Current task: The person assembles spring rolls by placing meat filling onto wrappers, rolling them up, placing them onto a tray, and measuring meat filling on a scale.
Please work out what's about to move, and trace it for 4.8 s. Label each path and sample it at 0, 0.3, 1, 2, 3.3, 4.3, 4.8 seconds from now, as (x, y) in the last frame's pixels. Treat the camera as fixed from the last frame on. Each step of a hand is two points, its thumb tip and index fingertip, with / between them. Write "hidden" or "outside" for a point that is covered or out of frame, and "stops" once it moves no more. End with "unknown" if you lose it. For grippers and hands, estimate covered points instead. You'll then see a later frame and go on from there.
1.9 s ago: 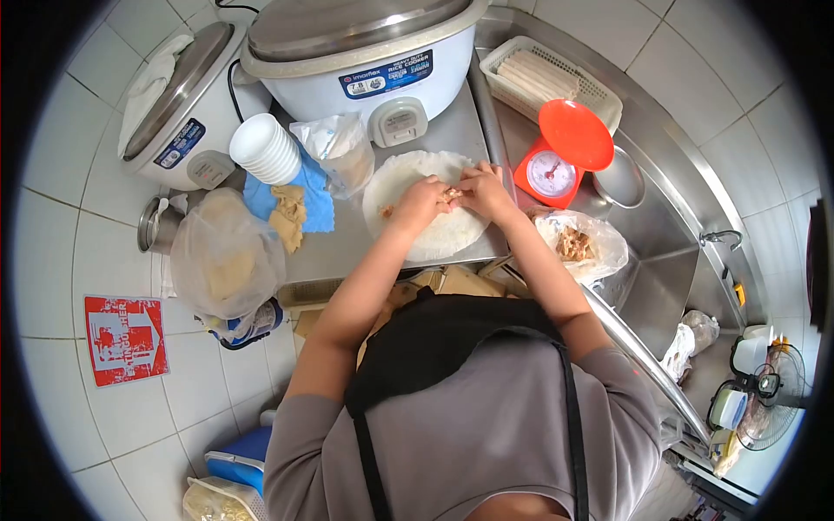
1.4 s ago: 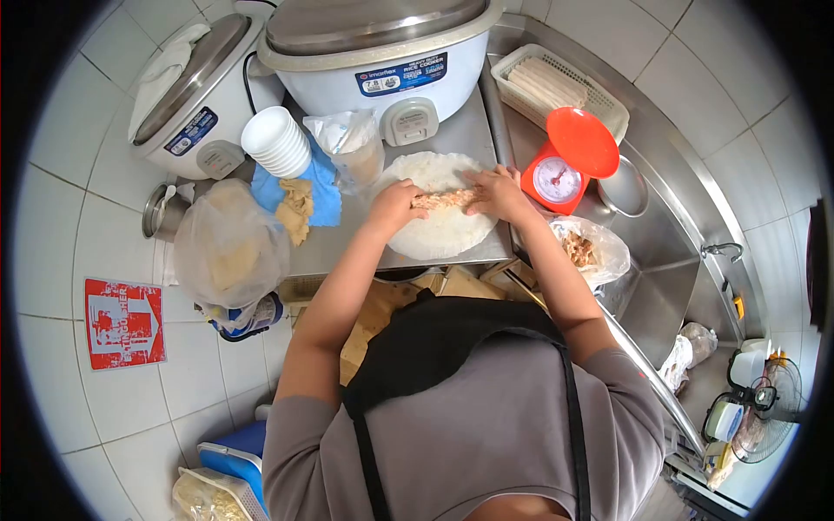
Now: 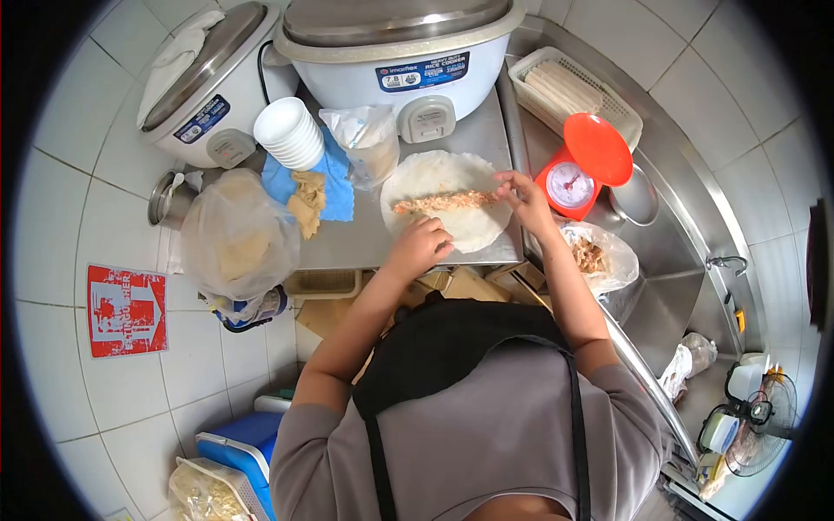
white spring roll wrapper: (446, 203) (445, 197) (444, 199) (445, 196) (441, 213) (456, 221) (450, 218)
left hand: (452, 249)/(448, 241) (450, 232)/(445, 229) (448, 223)/(441, 214) (426, 182)/(418, 177) (433, 170)/(436, 182) (472, 186)/(470, 189) (463, 247)/(465, 229)
right hand: (494, 193)/(492, 181) (485, 191)/(482, 179) (487, 214)/(479, 205) (427, 218)/(427, 210) (441, 239)/(438, 226) (476, 233)/(473, 219) (471, 238)/(469, 224)

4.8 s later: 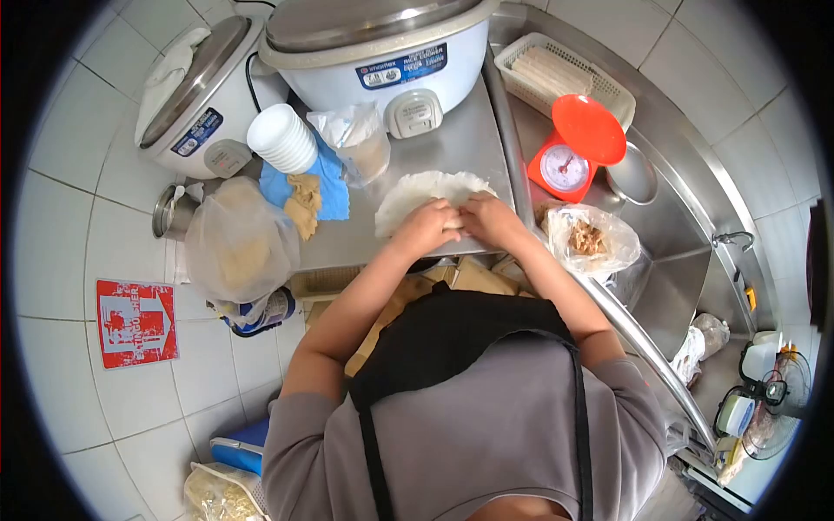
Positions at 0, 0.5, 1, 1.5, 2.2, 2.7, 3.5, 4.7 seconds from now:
white spring roll wrapper: (443, 208) (438, 219) (428, 212) (455, 197) (447, 200) (443, 203) (436, 205) (430, 184)
left hand: (458, 236)/(459, 219) (410, 242)/(407, 222) (405, 225)/(404, 216) (419, 214)/(418, 199) (405, 226)/(400, 208) (402, 227)/(385, 199) (424, 228)/(419, 208) (425, 191)/(425, 178)
right hand: (466, 227)/(463, 213) (476, 230)/(474, 218) (450, 212)/(445, 206) (504, 177)/(501, 174) (664, 163)/(640, 161) (393, 213)/(411, 195) (458, 195)/(470, 192) (437, 188)/(435, 176)

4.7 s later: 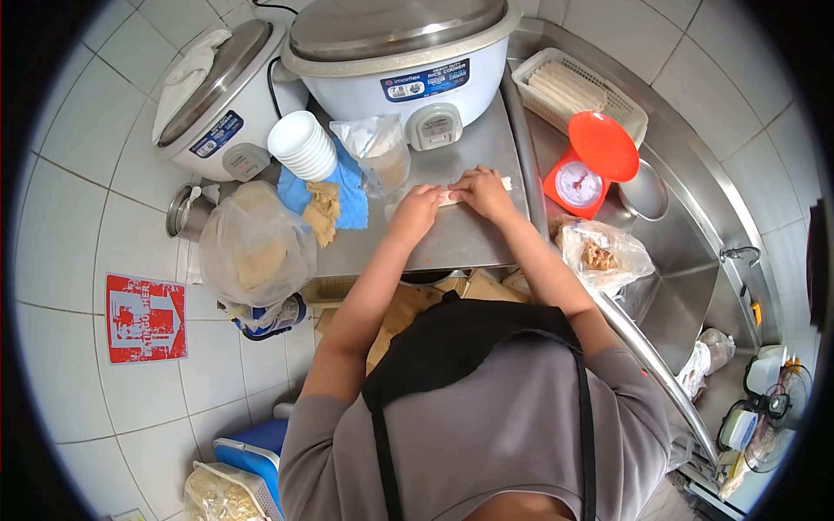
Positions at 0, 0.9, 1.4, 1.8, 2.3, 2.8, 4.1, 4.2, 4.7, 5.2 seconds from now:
white spring roll wrapper: (448, 197) (476, 180) (460, 210) (426, 241) (416, 241) (409, 208) (456, 194) (453, 194) (459, 222) (427, 223)
left hand: (443, 203)/(444, 190) (499, 164)/(490, 162) (496, 212)/(482, 208) (465, 221)/(451, 220) (452, 206)/(444, 194) (372, 135)/(384, 144) (482, 172)/(482, 170) (478, 173)/(478, 172) (496, 231)/(476, 226) (464, 192)/(458, 179)
right hand: (455, 201)/(453, 189) (482, 186)/(483, 165) (484, 192)/(459, 176) (455, 203)/(435, 208) (412, 192)/(396, 184) (423, 234)/(412, 215) (471, 191)/(466, 172) (472, 190)/(471, 175) (483, 217)/(455, 217) (428, 181)/(429, 178)

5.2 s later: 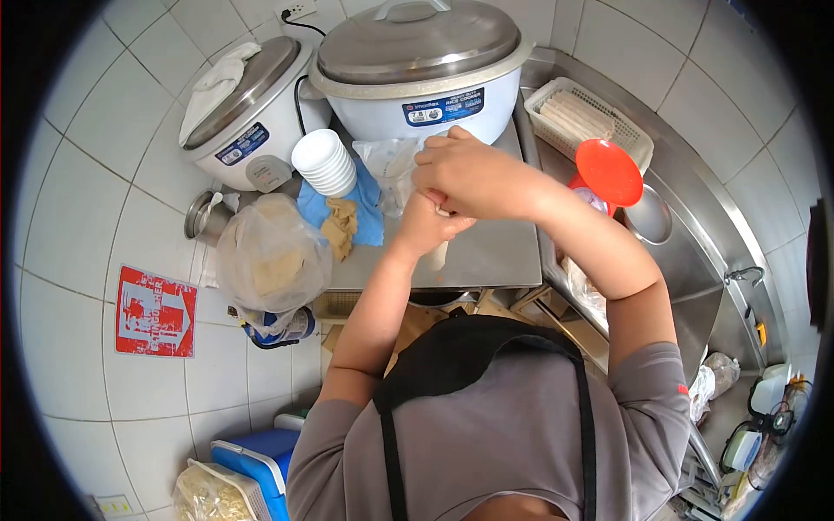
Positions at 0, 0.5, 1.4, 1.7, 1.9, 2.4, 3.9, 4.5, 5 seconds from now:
white spring roll wrapper: (440, 237) (437, 227) (469, 236) (477, 237) (482, 237) (480, 239) (466, 243) (473, 239) (473, 213)
left hand: (475, 210)/(470, 198) (453, 170)/(450, 160) (459, 246)/(457, 223) (461, 249)/(457, 226) (470, 250)/(465, 229) (471, 252)/(467, 235) (457, 254)/(453, 236) (462, 246)/(466, 228) (457, 224)/(458, 206)
right hand: (443, 199)/(444, 196) (427, 200)/(434, 188) (496, 237)/(494, 219) (655, 211)/(660, 215) (648, 219)/(655, 227) (659, 222)/(644, 212) (490, 263)/(487, 239) (491, 241)/(485, 233) (491, 208)/(492, 198)

